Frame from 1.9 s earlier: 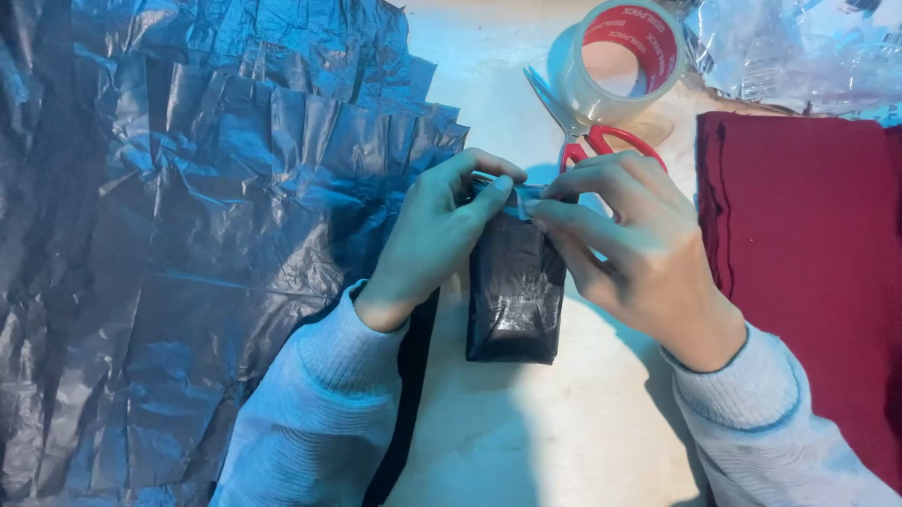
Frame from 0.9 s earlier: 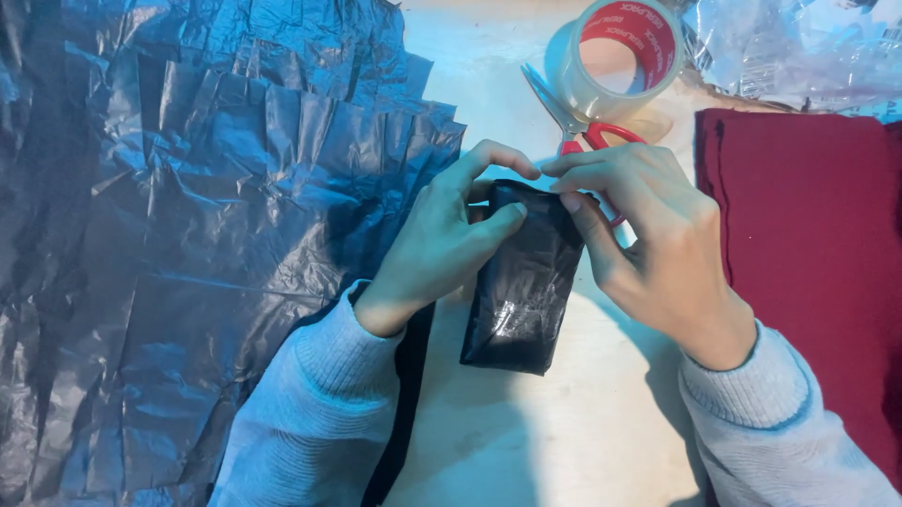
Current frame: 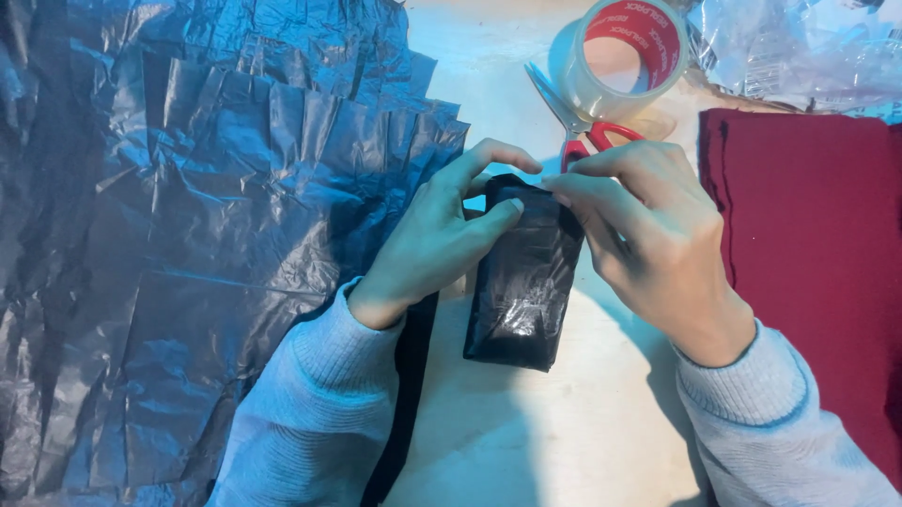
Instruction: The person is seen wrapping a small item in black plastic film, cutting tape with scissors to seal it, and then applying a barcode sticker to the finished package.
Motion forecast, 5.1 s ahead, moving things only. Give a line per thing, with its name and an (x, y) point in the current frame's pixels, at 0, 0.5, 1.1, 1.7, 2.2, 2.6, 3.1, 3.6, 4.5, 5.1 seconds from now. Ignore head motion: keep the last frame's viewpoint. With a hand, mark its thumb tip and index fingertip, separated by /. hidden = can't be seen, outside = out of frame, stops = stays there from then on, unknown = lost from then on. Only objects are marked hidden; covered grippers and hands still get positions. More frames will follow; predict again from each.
small package wrapped in black plastic: (523, 276) (519, 264) (520, 256) (517, 254) (511, 249) (530, 243) (523, 255) (520, 264) (552, 220) (535, 253)
left hand: (514, 203)/(539, 174) (531, 199)/(526, 174) (512, 215)/(532, 162) (520, 202)/(529, 163) (517, 187)/(517, 155) (530, 191)/(533, 149) (516, 188)/(516, 165) (514, 188)/(514, 172) (454, 145)/(465, 114) (505, 194)/(511, 147)
right hand: (574, 189)/(559, 181) (545, 205)/(531, 195) (563, 198)/(541, 182) (543, 204)/(525, 192) (567, 217)/(526, 191) (543, 195)/(566, 128) (561, 182)/(550, 155) (538, 197)/(541, 165) (586, 248)/(584, 143) (576, 180)/(563, 179)

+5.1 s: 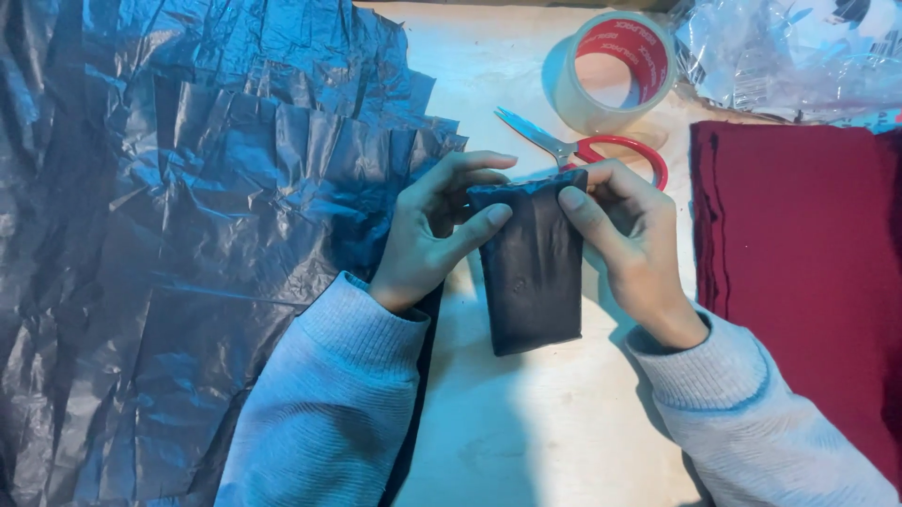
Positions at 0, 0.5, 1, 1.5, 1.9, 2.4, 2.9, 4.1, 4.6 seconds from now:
small package wrapped in black plastic: (533, 263) (531, 278) (527, 279) (522, 263) (522, 264) (516, 243) (523, 231) (544, 163) (567, 127)
left hand: (503, 207)/(508, 162) (501, 211)/(511, 185) (510, 215)/(509, 186) (511, 212)/(499, 162) (512, 211)/(500, 165) (492, 192)/(463, 134) (495, 200)/(483, 187) (504, 209)/(483, 136) (496, 206)/(479, 125)
right hand: (572, 192)/(559, 190) (562, 200)/(557, 206) (546, 193)/(542, 180) (565, 187)/(557, 162) (564, 192)/(570, 155) (531, 216)/(536, 161) (543, 209)/(554, 168) (545, 209)/(592, 110) (565, 198)/(633, 95)

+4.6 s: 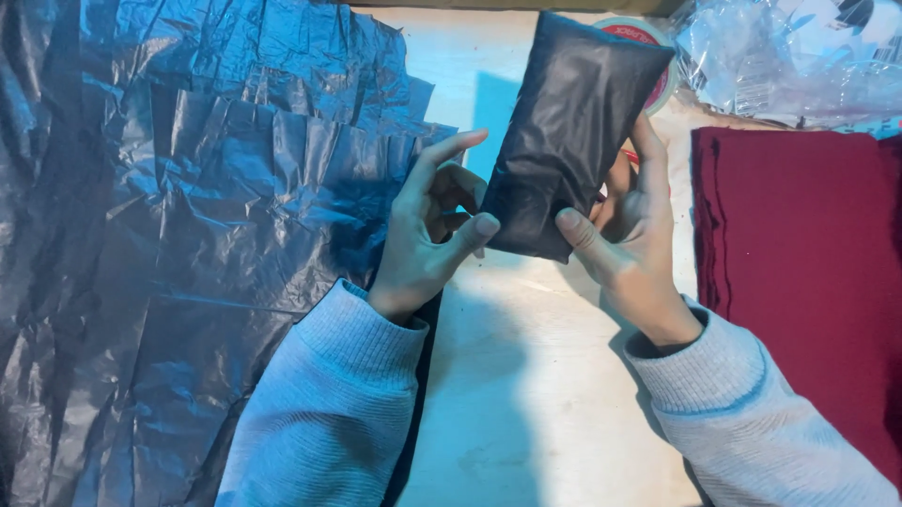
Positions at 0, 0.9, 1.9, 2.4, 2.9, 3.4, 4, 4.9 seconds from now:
small package wrapped in black plastic: (567, 138) (537, 188) (520, 263) (517, 266) (518, 267) (518, 267) (517, 259) (516, 266)
left hand: (495, 218)/(478, 135) (511, 222)/(510, 169) (512, 216)/(511, 215) (507, 211)/(506, 216) (506, 212)/(504, 213) (513, 207)/(500, 218) (515, 207)/(504, 210) (513, 218)/(499, 226)
right hand: (564, 208)/(633, 104) (587, 191)/(564, 159) (569, 207)/(541, 227) (585, 208)/(549, 239) (586, 201)/(556, 241) (585, 200)/(556, 241) (585, 189)/(555, 229) (590, 200)/(558, 239)

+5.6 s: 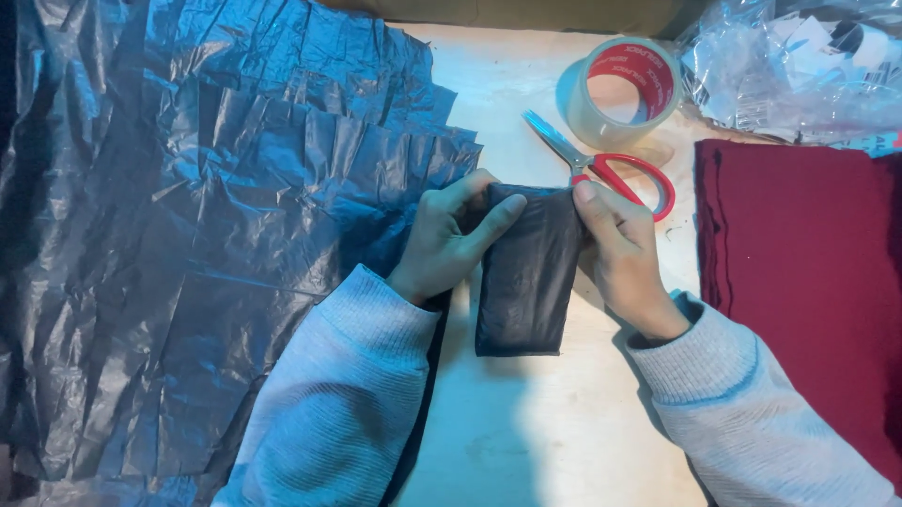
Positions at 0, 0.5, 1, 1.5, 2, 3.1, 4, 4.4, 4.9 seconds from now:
small package wrapped in black plastic: (530, 270) (528, 206) (498, 180) (519, 215) (523, 241) (522, 280) stops
roll of clear tape with red core: (622, 93) (622, 93) (622, 93) (622, 93) (622, 93) (534, 161) (539, 169) stops
left hand: (516, 202)/(512, 210) (520, 192)/(508, 156) (456, 177)/(509, 142) (503, 190)/(516, 147) (508, 193)/(504, 139) (514, 208)/(514, 176) (505, 201)/(517, 203) (522, 217)/(522, 205) (529, 220)/(522, 209)
right hand: (591, 187)/(565, 229) (584, 210)/(563, 159) (549, 221)/(551, 159) (553, 216)/(549, 177) (546, 221)/(552, 194) (535, 224)/(543, 198) (544, 221)/(543, 224) (550, 209)/(536, 219) (560, 205)/(549, 228)

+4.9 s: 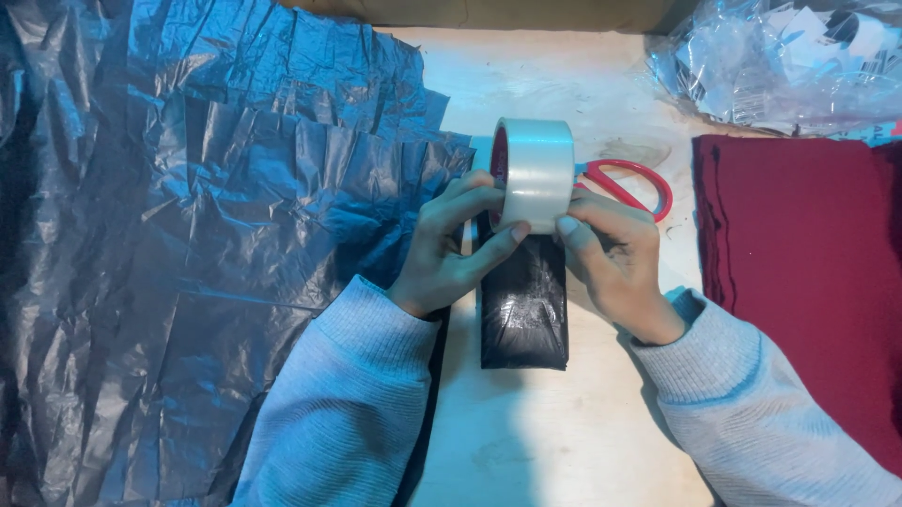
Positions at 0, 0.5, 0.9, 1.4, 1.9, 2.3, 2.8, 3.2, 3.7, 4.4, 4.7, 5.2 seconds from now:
left hand: (529, 227)/(521, 215) (529, 227)/(521, 213) (530, 228)/(525, 209) (528, 222)/(525, 210) (523, 219)/(510, 220) (527, 219)/(515, 205) (524, 217)/(510, 209) (530, 222)/(506, 192) (516, 217)/(507, 194) (508, 211)/(514, 205) (512, 209)/(516, 202) (503, 206)/(511, 209)
right hand: (560, 210)/(549, 233) (542, 214)/(541, 233) (551, 214)/(543, 233) (567, 205)/(587, 184) (556, 220)/(588, 163) (532, 220)/(535, 204) (528, 220)/(530, 215) (526, 228)/(539, 216) (532, 221)/(540, 214) stops

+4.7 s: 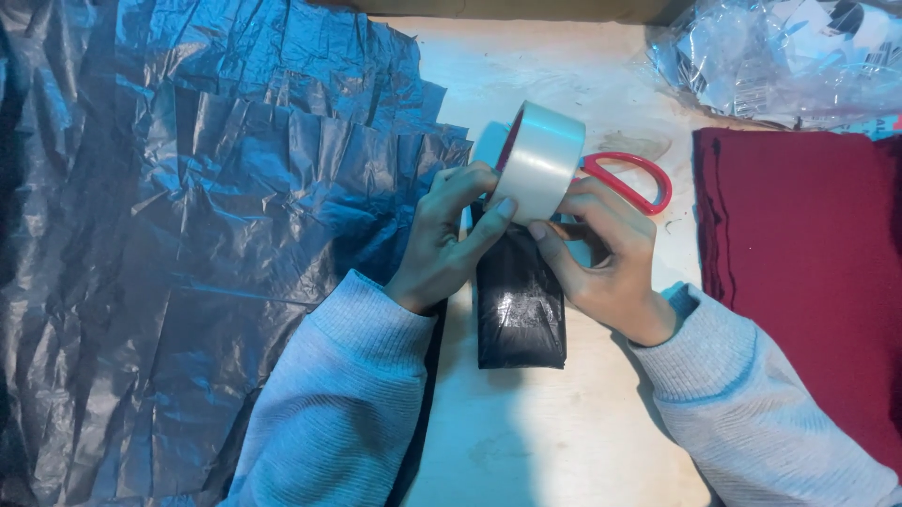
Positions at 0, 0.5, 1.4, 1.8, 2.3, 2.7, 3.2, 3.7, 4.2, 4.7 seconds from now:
left hand: (509, 203)/(513, 195) (500, 200)/(508, 202) (495, 196)/(503, 201) (506, 206)/(507, 209) (508, 210)/(504, 211) (509, 213)/(497, 219) (516, 219)/(503, 209) (519, 227)/(501, 217) (525, 229)/(500, 212) (529, 228)/(509, 194)
right hand: (532, 218)/(542, 208) (533, 216)/(541, 212) (534, 219)/(545, 216) (530, 219)/(541, 217) (527, 222)/(541, 219) (521, 219)/(533, 221) (514, 225)/(528, 228) (520, 224)/(531, 228) (520, 226)/(535, 231) (533, 218)/(547, 212)

